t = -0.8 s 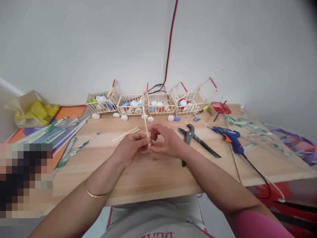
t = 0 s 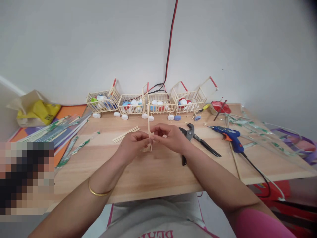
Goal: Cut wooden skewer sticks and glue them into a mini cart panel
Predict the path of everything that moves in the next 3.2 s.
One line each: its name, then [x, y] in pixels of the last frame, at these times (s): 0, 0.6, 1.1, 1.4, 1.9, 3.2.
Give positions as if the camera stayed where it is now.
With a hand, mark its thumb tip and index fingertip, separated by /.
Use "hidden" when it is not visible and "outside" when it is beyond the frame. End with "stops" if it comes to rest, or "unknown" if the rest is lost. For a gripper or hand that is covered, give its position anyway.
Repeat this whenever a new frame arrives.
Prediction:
long wooden skewer stick: [149, 127] [157, 125] [157, 124] [156, 126] [153, 126] [145, 128]
left hand: [153, 139]/[152, 141] [157, 147]/[159, 145] [157, 146]/[157, 147] [156, 143]/[159, 140] [155, 141]/[151, 132] [150, 137]/[151, 135]
right hand: [151, 138]/[150, 133] [155, 133]/[161, 137] [156, 133]/[162, 136] [154, 136]/[159, 139] [151, 137]/[154, 139] [148, 146]/[145, 132]

